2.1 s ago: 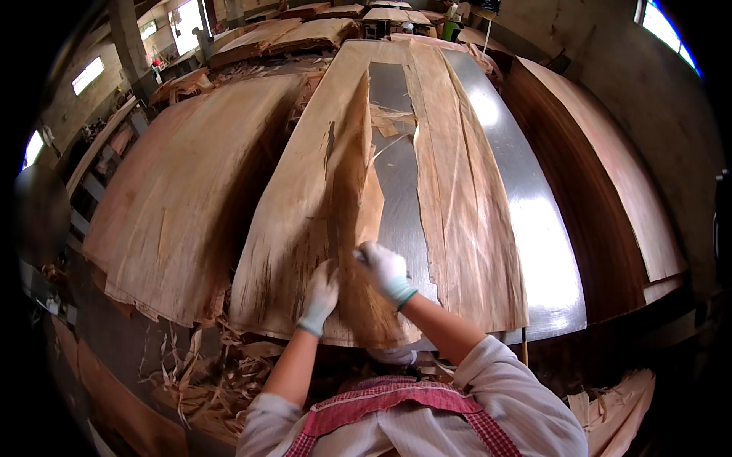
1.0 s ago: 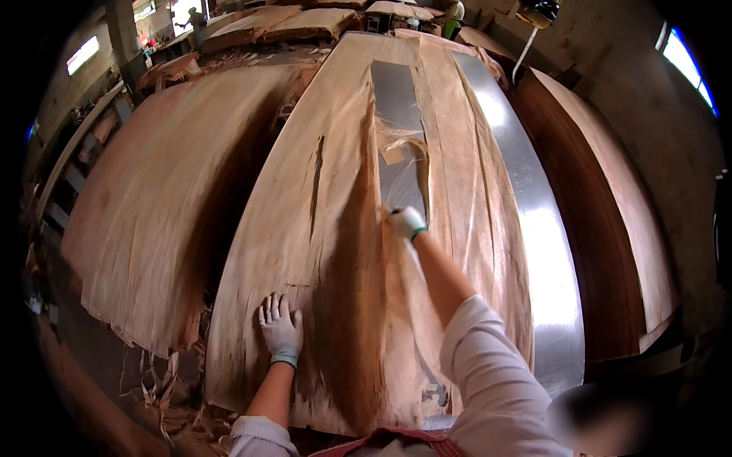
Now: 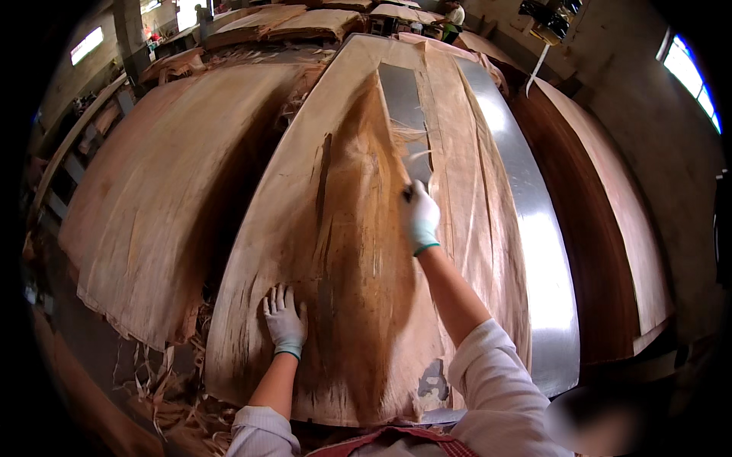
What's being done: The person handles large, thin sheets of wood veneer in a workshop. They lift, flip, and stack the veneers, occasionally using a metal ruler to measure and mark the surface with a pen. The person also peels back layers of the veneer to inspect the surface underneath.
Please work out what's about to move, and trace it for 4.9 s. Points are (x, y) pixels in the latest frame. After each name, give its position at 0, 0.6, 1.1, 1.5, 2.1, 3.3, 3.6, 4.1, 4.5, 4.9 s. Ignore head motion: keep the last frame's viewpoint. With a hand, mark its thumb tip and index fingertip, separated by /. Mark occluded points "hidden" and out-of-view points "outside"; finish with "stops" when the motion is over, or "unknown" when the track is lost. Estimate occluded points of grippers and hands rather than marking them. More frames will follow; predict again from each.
cracked veneer sheet with dark splits: (332, 217) (333, 210) (349, 224) (346, 243) (333, 232) (356, 220) (339, 209) (358, 218) (364, 232) (364, 232)
long wrinkled veneer sheet: (478, 211) (478, 211) (478, 211) (475, 244) (483, 240) (502, 230) (490, 236) (505, 246) (502, 248) (511, 253)
long thin wooden stick: hidden hidden hidden (528, 422) (541, 416) (559, 380) (544, 405) (553, 408) (538, 415) (539, 419)
small dark utility knife: (407, 193) (409, 192) (482, 237) (521, 385) (526, 402) (553, 372) (532, 398) (540, 408) (511, 453) outside
left hand: (303, 303)/(290, 287) (305, 302)/(292, 286) (302, 298)/(288, 284) (232, 374)/(207, 371) (208, 386)/(204, 383) (235, 342)/(232, 345) (224, 344)/(220, 343) (239, 352)/(228, 351) (454, 384)/(456, 364) (451, 383)/(454, 360)
right hand: (406, 193)/(413, 191) (415, 194)/(417, 193) (471, 238)/(484, 236) (515, 384)/(522, 383) (523, 403)/(526, 404) (548, 369)/(551, 373) (526, 398)/(532, 396) (539, 406)/(543, 410) (509, 454)/(514, 456) outside

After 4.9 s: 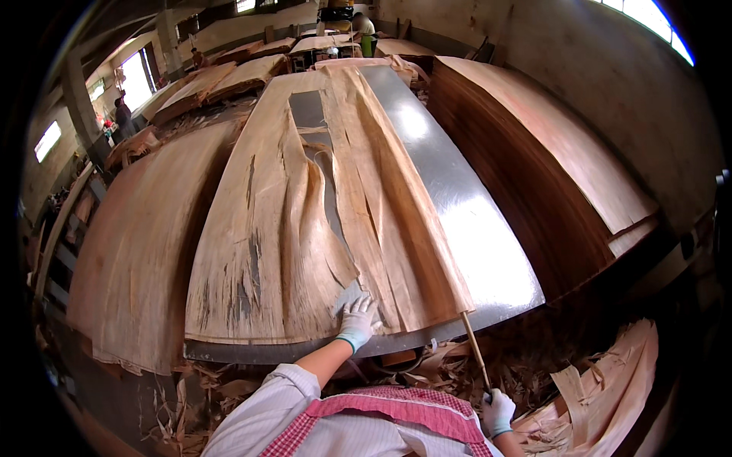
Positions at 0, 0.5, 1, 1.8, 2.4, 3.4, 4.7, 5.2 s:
long wrinkled veneer sheet: (389, 194) (391, 194) (416, 200) (408, 125) stops
long thin wooden stick: (470, 331) (481, 315) (470, 189) (348, 201) (408, 126) stops
small dark utility knife: (487, 398) (487, 336) (469, 340) (439, 345) (467, 338) (182, 411) (139, 299) (113, 290)
white tape strip: hidden hidden hidden (433, 344) (455, 336) (180, 419) (141, 305) (114, 305)
broad veneer sheet with central split: (149, 240) (149, 240) (149, 240) (149, 240) (149, 240) (149, 240) (118, 297) (108, 286)
right hand: (484, 396)/(492, 397) (483, 336)/(489, 338) (526, 330)/(533, 330) (433, 349)/(430, 347) (457, 341)/(456, 342) (182, 416)/(180, 414) (140, 304)/(141, 305) (114, 296)/(116, 297)

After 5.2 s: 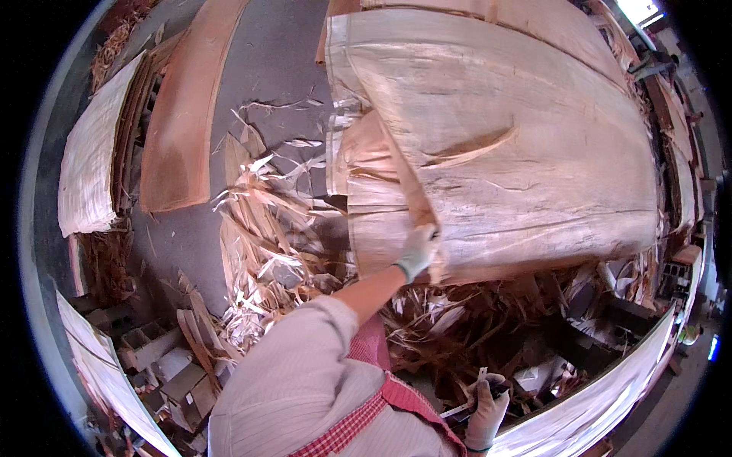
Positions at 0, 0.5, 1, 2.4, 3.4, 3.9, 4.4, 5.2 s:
cracked veneer sheet with dark splits: (595, 400) (595, 400) (595, 400) (595, 400) (589, 341) (599, 345) (602, 333) (601, 321)
small dark utility knife: (494, 388) (528, 394) (583, 395) (631, 403) (617, 397) (631, 389) (639, 377) (641, 375)
white tape strip: (460, 408) (485, 413) (552, 409) hidden hidden hidden hidden (642, 373)
broad veneer sheet with central split: (503, 149) (604, 143) (625, 210) (659, 360) stops
left hand: (440, 240)/(436, 242) (530, 169)/(524, 171) (484, 218)/(479, 206) (656, 273)/(654, 268) (660, 346)/(658, 347) (634, 370)/(633, 372) (636, 379)/(631, 371) (638, 362)/(633, 362)
right hand: (484, 379)/(482, 381) (518, 386)/(514, 385) (581, 389)/(579, 388) (633, 402)/(631, 400) (618, 395)/(617, 398) (632, 385)/(631, 388) (638, 378)/(639, 380) (639, 376)/(641, 378)

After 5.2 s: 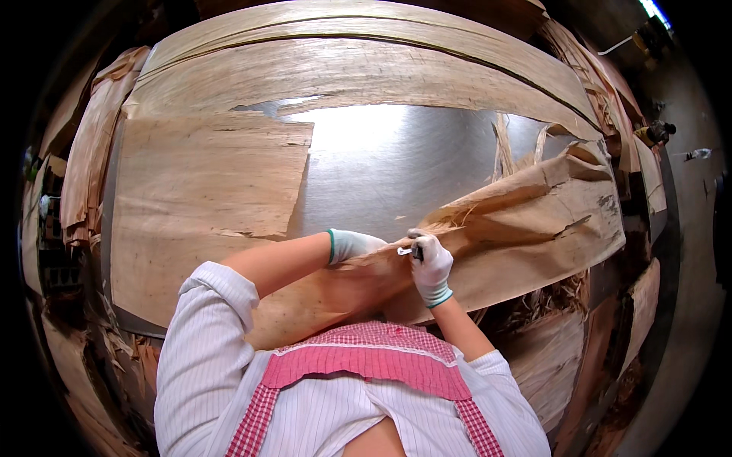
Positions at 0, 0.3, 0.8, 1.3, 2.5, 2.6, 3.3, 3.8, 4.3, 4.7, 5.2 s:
cracked veneer sheet with dark splits: (343, 280) (350, 291) (356, 297) (346, 269) (305, 203) (305, 204) (282, 238) (275, 243) (283, 239) (339, 230) (379, 215)
small dark utility knife: (416, 251) (425, 264) (426, 275) (435, 289) (527, 266) (529, 265) (538, 287) (530, 291) (521, 294) (518, 298) (514, 303)
white tape strip: (404, 250) (410, 261) (411, 271) (418, 285) (496, 285) (498, 286) hidden hidden hidden hidden hidden
left hand: (387, 267)/(398, 266) (394, 269)/(398, 276) (412, 263)/(424, 262) (374, 230)/(373, 227) (311, 289)/(315, 296) (302, 300)/(307, 310) (177, 320)/(180, 313) (193, 328)/(195, 325) (185, 325)/(189, 321) (177, 314)/(184, 306) (173, 306)/(178, 306)
right hand: (415, 244)/(416, 240) (421, 253)/(426, 255) (421, 262)/(426, 262) (428, 276)/(434, 277) (514, 257)/(515, 262) (518, 256)/(520, 261) (534, 272)/(523, 282) (515, 279)/(513, 285) (508, 286)/(507, 291) (515, 284)/(505, 291) (500, 296)/(505, 302)

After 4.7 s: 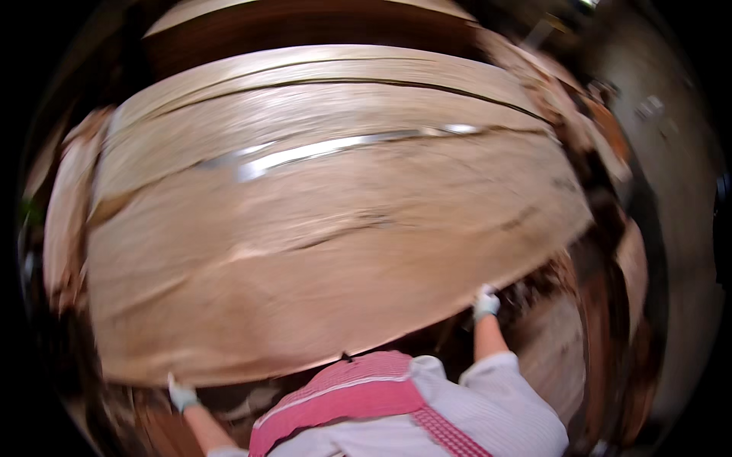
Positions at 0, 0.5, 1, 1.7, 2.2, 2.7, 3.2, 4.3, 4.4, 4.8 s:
cracked veneer sheet with dark splits: (309, 263) (345, 242) (260, 273) (255, 292) (234, 320) (133, 310) (156, 252) (308, 245) stops
small dark utility knife: (497, 296) (494, 302) (513, 286) (563, 238) (580, 307) (162, 290) (109, 270) (135, 184) (134, 192) (139, 179)
white tape strip: hidden hidden (484, 313) (512, 264) (508, 341) (159, 283) (109, 269) (138, 220) (140, 223) (150, 204)
left hand: (172, 367)/(177, 359) (166, 359)/(171, 360) (179, 371)/(180, 367) (181, 370)/(183, 367) (166, 362)/(153, 362) (143, 350)/(139, 342) (103, 218)/(101, 222) (123, 204)/(122, 190) stops
right hand: (491, 284)/(483, 293) (479, 299)/(485, 304) (510, 294)/(506, 296) (558, 242)/(560, 225) (561, 311)/(572, 281) (155, 289)/(159, 264) (106, 268)/(111, 266) (130, 193)/(135, 196) (132, 200)/(139, 201) (139, 190)/(144, 189)

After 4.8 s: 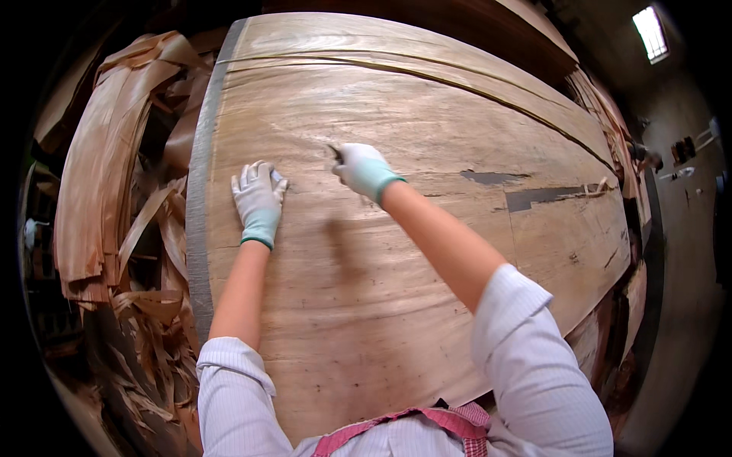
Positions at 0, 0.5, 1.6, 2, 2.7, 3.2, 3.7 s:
small dark utility knife: (336, 153) (402, 169) (505, 286) (504, 287) (530, 378) (548, 369) hidden
left hand: (283, 182)/(270, 167) (386, 188)/(392, 172) (496, 298)/(504, 284) (504, 298)/(512, 282) (506, 289)/(500, 266) (504, 263)/(504, 241) (615, 290)/(619, 282)
right hand: (340, 171)/(344, 171) (399, 175)/(406, 176) (501, 288)/(500, 291) (505, 293)/(503, 296) (528, 375)/(526, 377) (549, 365)/(545, 366) (573, 371)/(571, 372)

